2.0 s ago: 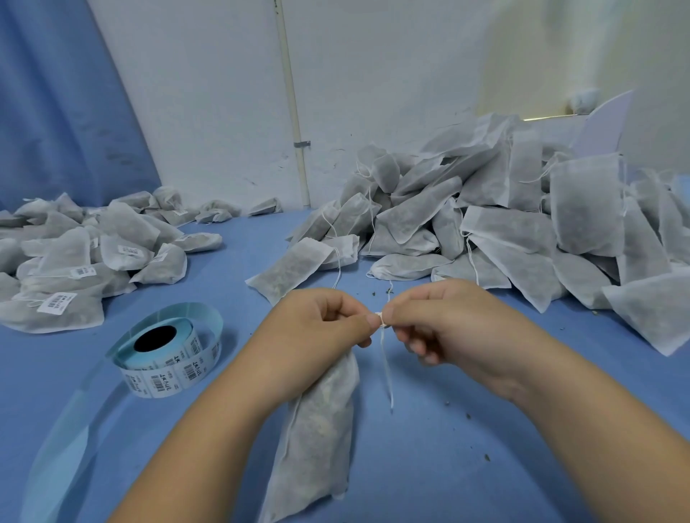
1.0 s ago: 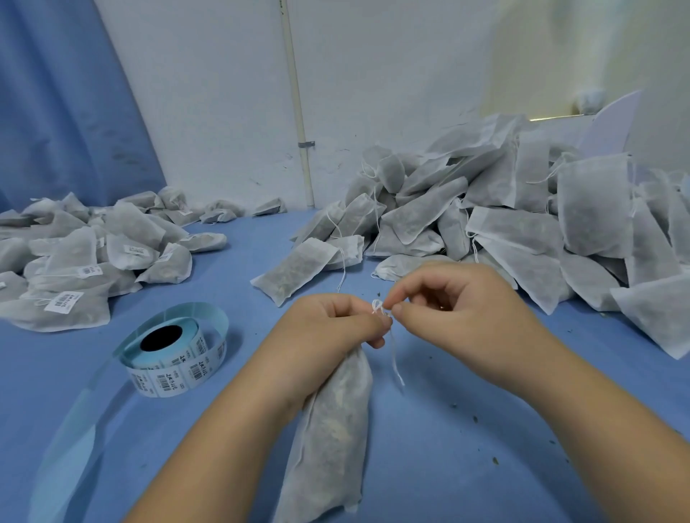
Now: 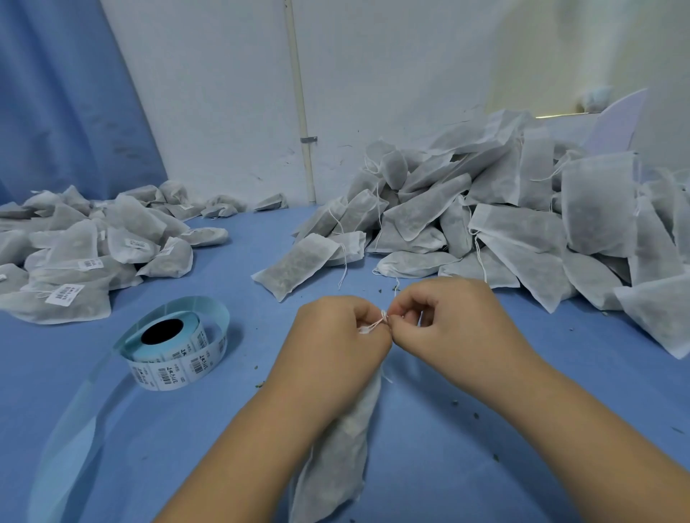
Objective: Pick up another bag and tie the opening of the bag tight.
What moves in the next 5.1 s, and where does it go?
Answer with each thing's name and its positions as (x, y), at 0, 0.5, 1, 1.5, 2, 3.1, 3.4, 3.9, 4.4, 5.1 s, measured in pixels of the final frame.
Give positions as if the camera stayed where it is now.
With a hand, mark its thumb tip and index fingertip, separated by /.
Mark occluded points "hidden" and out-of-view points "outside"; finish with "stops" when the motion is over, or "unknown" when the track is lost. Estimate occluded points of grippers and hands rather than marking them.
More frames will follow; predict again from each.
white mesh drawstring bag: (339, 448) (328, 427) (332, 427) (332, 426) (330, 424) (325, 425) (333, 418) (315, 432) (355, 389) (349, 323)
left hand: (380, 324)/(391, 339) (378, 303)/(392, 310) (381, 312)/(394, 320) (376, 312)/(386, 321) (365, 314)/(374, 322) (366, 315)/(375, 325) (375, 359)/(386, 324) (369, 384)/(353, 394) (379, 346)/(371, 353) (340, 286)/(372, 300)
right hand: (389, 320)/(387, 328) (424, 288)/(423, 293) (412, 282)/(420, 283) (418, 281)/(425, 273) (433, 286)/(425, 278) (406, 329)/(396, 308) (402, 348)/(395, 335) (419, 298)/(410, 291) (415, 293)/(410, 279) (377, 328)/(355, 304)

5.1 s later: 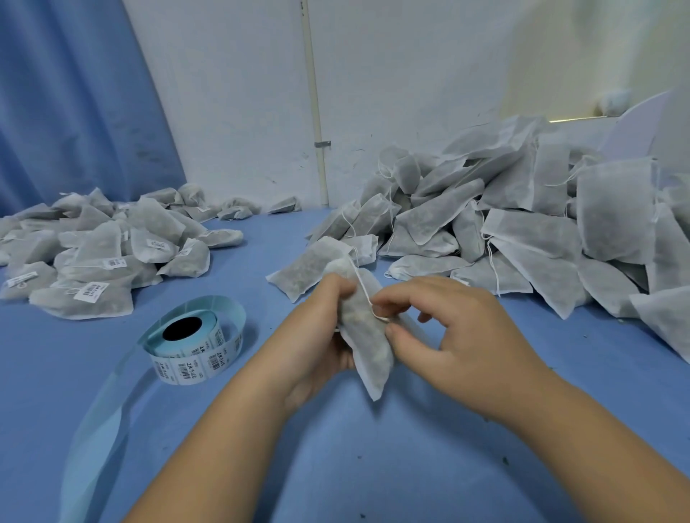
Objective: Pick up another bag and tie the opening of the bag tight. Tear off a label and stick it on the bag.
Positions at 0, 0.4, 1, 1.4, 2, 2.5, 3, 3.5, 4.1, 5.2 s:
white mesh drawstring bag: (361, 324) (364, 306) (386, 313) (375, 351) (187, 376) (20, 389) (48, 403) (48, 408) (57, 426) (97, 436)
roll of barcode labels on blue backing: (192, 341) (192, 341) (192, 341) (192, 341) (192, 341) (199, 345) (205, 349) (203, 333) (187, 336) (197, 332)
white barcode label: hidden hidden hidden hidden hidden hidden (131, 347) (182, 350) (174, 358) (161, 371)
left hand: (353, 288)/(384, 302) (375, 285)/(395, 293) (393, 307)/(412, 298) (386, 355)/(414, 329) (178, 383)/(215, 355) (18, 368)/(46, 372) (42, 387)/(92, 379) (44, 398)/(128, 367) (44, 420)/(137, 386) (56, 451)/(150, 413)
right hand: (389, 329)/(368, 305) (400, 304)/(378, 270) (416, 284)/(411, 271) (364, 322)/(370, 307) (204, 339)/(217, 365) (150, 299)/(164, 329) (157, 324)/(158, 325) (207, 332)/(212, 339) (151, 365)/(157, 353) (164, 370)/(138, 378)

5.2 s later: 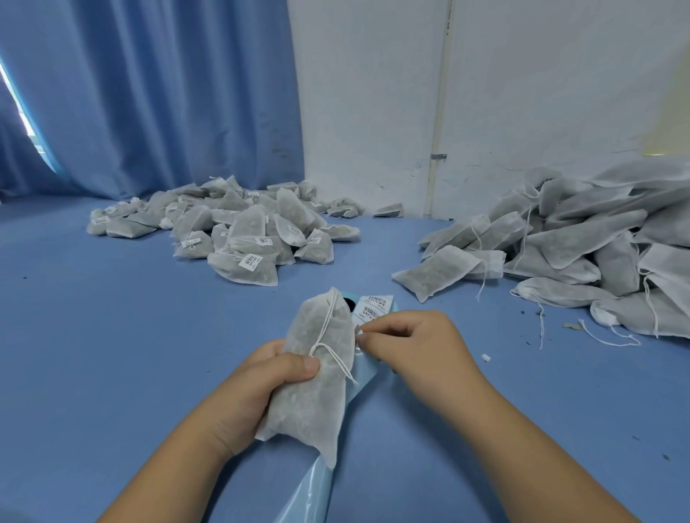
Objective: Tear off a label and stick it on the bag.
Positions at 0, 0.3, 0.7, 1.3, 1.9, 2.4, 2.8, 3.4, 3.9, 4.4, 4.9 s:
white mesh drawstring bag: (315, 377) (311, 378) (319, 387) (307, 381) (295, 286) (592, 331) (614, 350) (602, 343) (593, 339) (602, 345) (563, 327)
roll of barcode labels on blue backing: (358, 312) (356, 310) (343, 305) (350, 311) (348, 323) stops
white barcode label: (362, 338) (361, 338) (369, 337) (380, 336) (479, 320) (621, 297) (576, 306) (544, 318) (536, 319) (536, 332) (505, 321)
left hand: (314, 379)/(334, 371) (316, 377)/(335, 369) (326, 381)/(341, 383) (312, 384)/(319, 384) (292, 282)/(293, 287) (540, 320)/(540, 332) (560, 339)/(548, 351) (553, 337)/(549, 356) (520, 291)/(555, 329) (524, 306)/(543, 329) (495, 296)/(504, 318)
right hand: (361, 337)/(349, 338) (363, 340)/(355, 347) (355, 345)/(366, 363) (393, 332)/(384, 343) (498, 312)/(484, 326) (650, 297)/(629, 299) (604, 304)/(595, 314) (560, 329)/(539, 328) (539, 345)/(516, 328) (537, 322)/(529, 323) (507, 296)/(496, 309)

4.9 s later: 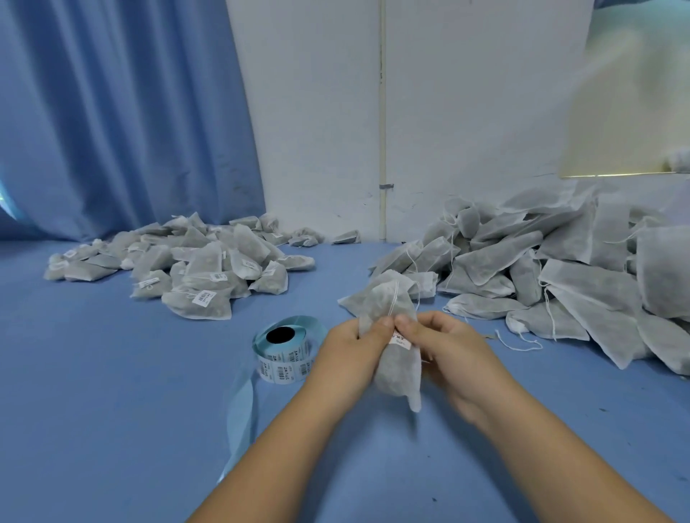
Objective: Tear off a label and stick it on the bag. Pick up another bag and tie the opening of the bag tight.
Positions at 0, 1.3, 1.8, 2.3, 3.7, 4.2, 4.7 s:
white mesh drawstring bag: (394, 345) (180, 280) (111, 266) (123, 274) hidden hidden hidden
white mesh drawstring bag: (369, 292) (369, 292) (369, 292) (369, 292) (437, 287) (458, 307) (462, 319)
white barcode label: (400, 340) (205, 275) hidden hidden hidden hidden hidden
left hand: (392, 318)/(402, 336) (203, 285)/(208, 294) (196, 258)/(201, 257) (323, 271)/(331, 271) (430, 307)/(429, 286) (440, 336)/(440, 291) (461, 335)/(465, 294)
right hand: (395, 318)/(395, 329) (244, 291)/(241, 289) (276, 289)/(272, 294) (352, 326)/(349, 330) (462, 300)/(480, 281) (472, 317)/(474, 343) (471, 312)/(505, 344)

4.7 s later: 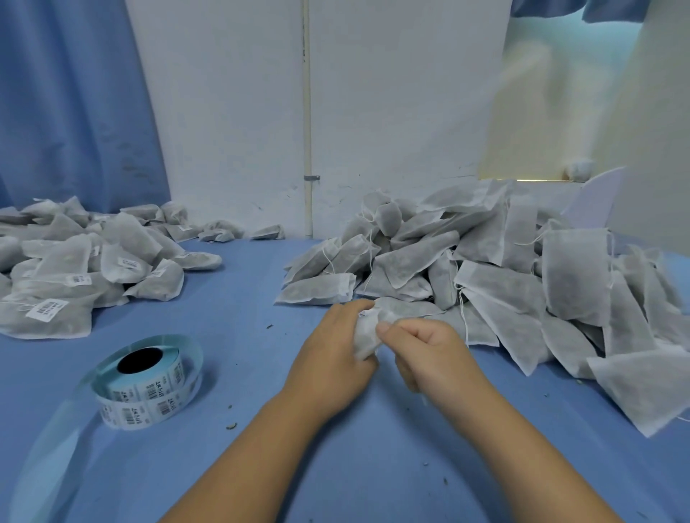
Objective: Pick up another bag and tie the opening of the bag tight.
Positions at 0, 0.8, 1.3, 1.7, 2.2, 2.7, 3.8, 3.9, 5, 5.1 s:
white mesh drawstring bag: (368, 332) (386, 356) (328, 408) (393, 403) (387, 406) (380, 399) (389, 450) (387, 451) (377, 465) (371, 469)
left hand: (369, 350)/(375, 301) (417, 353)/(412, 372) (435, 342)/(452, 351) (422, 317)/(444, 341) (413, 309)/(445, 317) (400, 300)/(424, 297) (402, 310)/(408, 332) (398, 310)/(405, 332) (428, 336)/(433, 369) (427, 338)/(433, 366)
right hand: (377, 325)/(408, 366) (459, 283)/(476, 318) (445, 307)/(449, 332) (431, 301)/(436, 323) (422, 302)/(420, 314) (411, 314)/(411, 331) (434, 304)/(432, 287) (434, 300)/(432, 289) (437, 360)/(426, 364) (444, 365)/(430, 364)

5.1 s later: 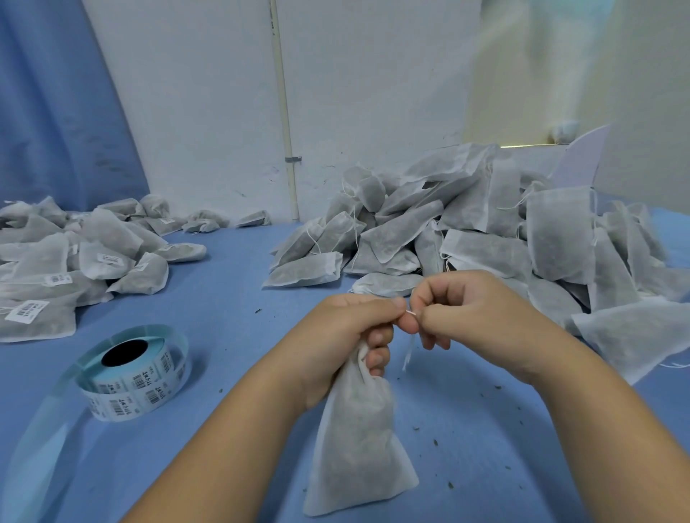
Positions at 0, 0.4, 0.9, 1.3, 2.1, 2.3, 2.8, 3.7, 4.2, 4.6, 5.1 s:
white mesh drawstring bag: (356, 435) (352, 442) (346, 433) (346, 437) (346, 420) (351, 422) (350, 429) (353, 435) (348, 435) (347, 422) (347, 428)
left hand: (408, 305)/(414, 332) (418, 321)/(417, 335) (403, 302)/(399, 320) (414, 308)/(400, 326) (397, 290)/(396, 314) (397, 287)/(397, 309) (393, 287)/(391, 315) (394, 292)/(392, 320) (399, 291)/(398, 324) (405, 301)/(407, 322) (405, 313)/(402, 323)
right hand: (424, 328)/(411, 330) (423, 328)/(419, 335) (393, 310)/(398, 320) (404, 321)/(413, 329) (400, 310)/(413, 300) (401, 312)/(405, 307) (408, 297)/(398, 289) (392, 305)/(380, 309) (399, 312)/(399, 320) (400, 308)/(397, 307) (400, 303)/(399, 306)

